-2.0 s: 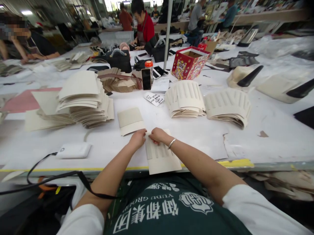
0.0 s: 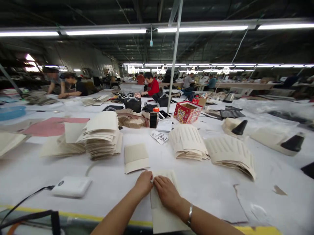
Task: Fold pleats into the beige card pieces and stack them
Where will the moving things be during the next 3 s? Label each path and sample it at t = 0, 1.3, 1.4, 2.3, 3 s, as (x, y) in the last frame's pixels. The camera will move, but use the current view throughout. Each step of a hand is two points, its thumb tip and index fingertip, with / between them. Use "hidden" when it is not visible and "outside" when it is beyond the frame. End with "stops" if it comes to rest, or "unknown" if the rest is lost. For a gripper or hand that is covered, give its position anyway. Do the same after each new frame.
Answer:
beige ribbed card piece: (168, 204) (166, 200) (166, 200) (168, 196) (167, 205)
thin backing paper strip: hidden (155, 199) (153, 203) (156, 205) (154, 225)
left hand: (150, 185)/(152, 181) (152, 202)/(155, 198) (153, 203)/(155, 199) (154, 205)/(157, 199) (152, 214)/(155, 212)

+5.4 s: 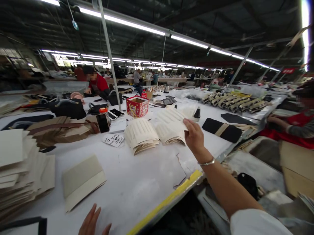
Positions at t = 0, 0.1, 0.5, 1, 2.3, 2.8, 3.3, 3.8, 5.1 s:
beige ribbed card piece: (172, 119) (169, 110) (171, 133) stops
beige ribbed card piece: (83, 181) (83, 181) (83, 181) (80, 183) (119, 216) (118, 215) (118, 215) (118, 216) (120, 217)
right hand: (185, 129)/(180, 121) (181, 127)/(176, 121) (171, 146)/(168, 139) (146, 188)/(141, 180) (130, 184)/(130, 184) outside (130, 178)/(132, 177) (128, 183)/(128, 184) (125, 186)/(124, 185)

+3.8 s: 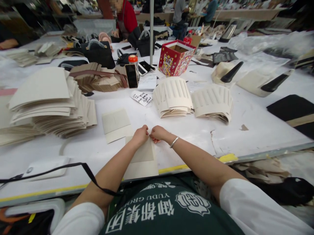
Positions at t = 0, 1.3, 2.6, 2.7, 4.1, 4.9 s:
thin backing paper strip: hidden hidden (152, 146) (153, 150) (183, 125) (183, 125)
left hand: (146, 136)/(149, 130) (148, 154)/(146, 141) (147, 161)/(146, 142) (147, 161)/(146, 142) (146, 162)/(151, 147) (139, 140)/(143, 133)
right hand: (151, 138)/(151, 139) (148, 139)/(146, 138) (152, 155)/(149, 153) (154, 159)/(150, 156) (155, 141)/(154, 140) (145, 137)/(147, 142)

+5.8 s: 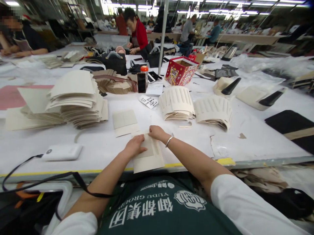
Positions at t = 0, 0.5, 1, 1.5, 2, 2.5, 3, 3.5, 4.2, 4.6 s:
thin backing paper strip: hidden hidden (148, 151) (147, 148) (151, 182) (190, 144) stops
left hand: (145, 150)/(145, 142) (146, 150)/(145, 140) (144, 153)/(146, 139) (144, 154)/(146, 140) (145, 153)/(146, 139) (138, 141)/(142, 134) (141, 137)/(144, 131) (141, 137)/(144, 130) (140, 151)/(141, 140) (140, 152)/(142, 141)
right hand: (150, 135)/(149, 135) (147, 139)/(146, 139) (150, 161)/(148, 156) (149, 155)/(148, 150) (150, 182)/(149, 181) (153, 136)/(153, 135) (145, 137)/(145, 139) (145, 138)/(145, 140) (145, 135)/(143, 132) (142, 141)/(142, 140)

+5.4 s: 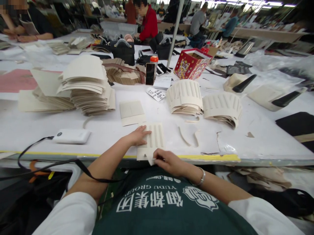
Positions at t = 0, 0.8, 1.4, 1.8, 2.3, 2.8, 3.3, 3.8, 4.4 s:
beige ribbed card piece: (150, 142) (152, 148) (152, 145) (152, 144) (152, 145) (152, 145) (152, 145) (151, 142) (151, 142)
thin backing paper strip: (150, 160) (183, 133) stops
thin backing paper strip: hidden hidden hidden hidden hidden hidden hidden (144, 128) (146, 146)
left hand: (145, 144)/(150, 132) (150, 135)/(149, 137) (163, 134)/(166, 135) (137, 131)/(138, 129) (143, 126)/(145, 126) (143, 126)/(147, 122) (141, 137)/(142, 130) (141, 143)/(143, 128) (141, 143)/(144, 129)
right hand: (158, 161)/(156, 161) (154, 140)/(149, 138) (153, 138)/(147, 137) (151, 128)/(151, 129) (147, 128)/(147, 131) (146, 129)/(147, 132) (147, 129)/(148, 133) (145, 130)/(144, 130) (147, 150)/(145, 150)

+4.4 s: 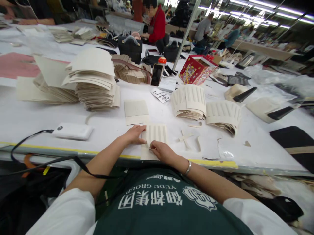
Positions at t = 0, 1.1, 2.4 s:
thin backing paper strip: (149, 146) (195, 132) (195, 132)
thin backing paper strip: hidden (145, 126) (148, 152)
left hand: (144, 143)/(148, 129) (143, 128)/(145, 124) (142, 177)/(146, 173)
right hand: (152, 151)/(150, 151) (147, 127)/(147, 128) (149, 142)/(144, 139)

